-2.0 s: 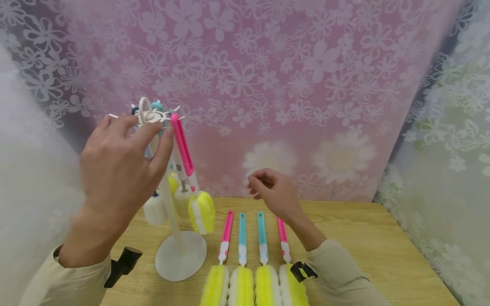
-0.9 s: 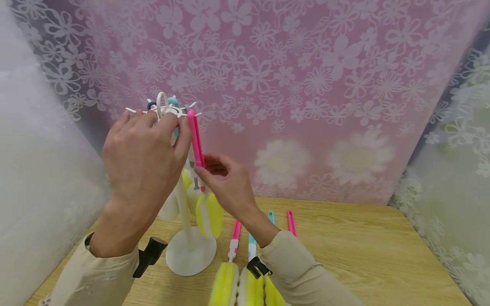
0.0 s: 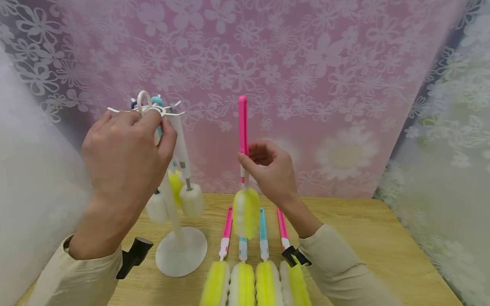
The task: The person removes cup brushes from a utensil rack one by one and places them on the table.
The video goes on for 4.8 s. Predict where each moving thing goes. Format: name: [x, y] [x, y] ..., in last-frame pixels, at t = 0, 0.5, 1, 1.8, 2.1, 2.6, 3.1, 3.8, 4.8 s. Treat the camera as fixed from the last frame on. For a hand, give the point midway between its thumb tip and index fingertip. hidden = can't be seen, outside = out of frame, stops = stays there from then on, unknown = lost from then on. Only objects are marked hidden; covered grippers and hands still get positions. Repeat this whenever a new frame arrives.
pink-handled yellow sponge brush: [244, 168] [312, 195] [324, 241] [315, 255] stops
left hand: [162, 123] [160, 121] [159, 121] [160, 120] [160, 120] [157, 122] [157, 122] [148, 122] [162, 117]
right hand: [248, 155] [316, 175] [323, 212] [311, 233] [309, 234] [311, 233] [315, 220] [297, 208] [207, 179]

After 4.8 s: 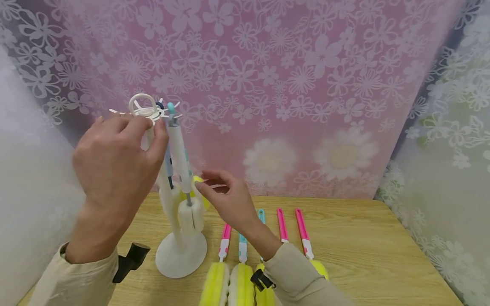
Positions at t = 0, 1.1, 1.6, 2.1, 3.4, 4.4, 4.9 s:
white-handled white sponge brush: [185, 176] [181, 175] [181, 176] [185, 173] [344, 209] [338, 254] [337, 256]
right hand: [205, 180] [186, 174] [187, 175] [190, 171] [346, 194] [335, 238] [332, 241]

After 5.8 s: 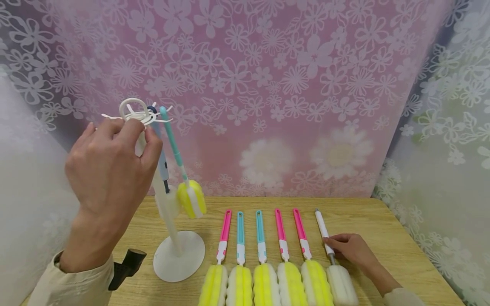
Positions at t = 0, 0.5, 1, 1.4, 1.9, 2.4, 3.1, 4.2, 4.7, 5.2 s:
teal-handled yellow sponge brush: [181, 166] [181, 166] [181, 166] [181, 166] [181, 166] [181, 166] [169, 171] [226, 164] [325, 166] [370, 214]
left hand: [147, 127] [147, 126] [142, 130] [140, 125] [142, 130] [152, 127] [156, 121] [148, 128] stops
right hand: [330, 240] [338, 229] [334, 217] [320, 215] [290, 215] [236, 194] [181, 167] [233, 158] [330, 157] [374, 192]

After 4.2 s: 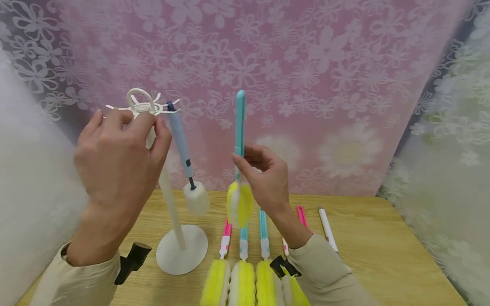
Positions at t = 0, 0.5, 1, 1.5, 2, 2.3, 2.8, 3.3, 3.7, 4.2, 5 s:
teal-handled yellow sponge brush: [239, 162] [338, 164] [381, 214] [373, 245] [361, 252] stops
left hand: [156, 121] [159, 122] [159, 122] [159, 123] [160, 123] [161, 122] [159, 123] [156, 123] [149, 126] [147, 120] [168, 119]
right hand: [241, 154] [340, 156] [383, 192] [370, 221] [355, 232] [352, 234] [351, 233] [358, 222] [341, 213] [297, 210] [213, 180]

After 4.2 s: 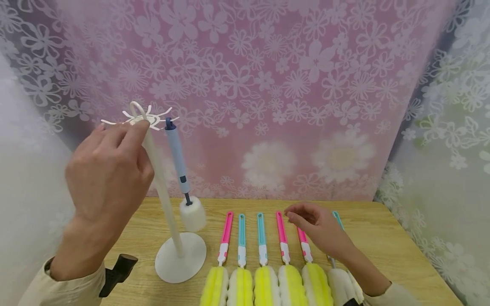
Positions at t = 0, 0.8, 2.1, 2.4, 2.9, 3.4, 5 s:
blue-handled white sponge brush: [181, 174] [181, 174] [199, 170] [232, 163] [326, 158] [390, 208] hidden
left hand: [144, 129] [164, 128] [159, 129] stops
right hand: [291, 214] [209, 185] [202, 171] [235, 161] [329, 155] [394, 192] unknown

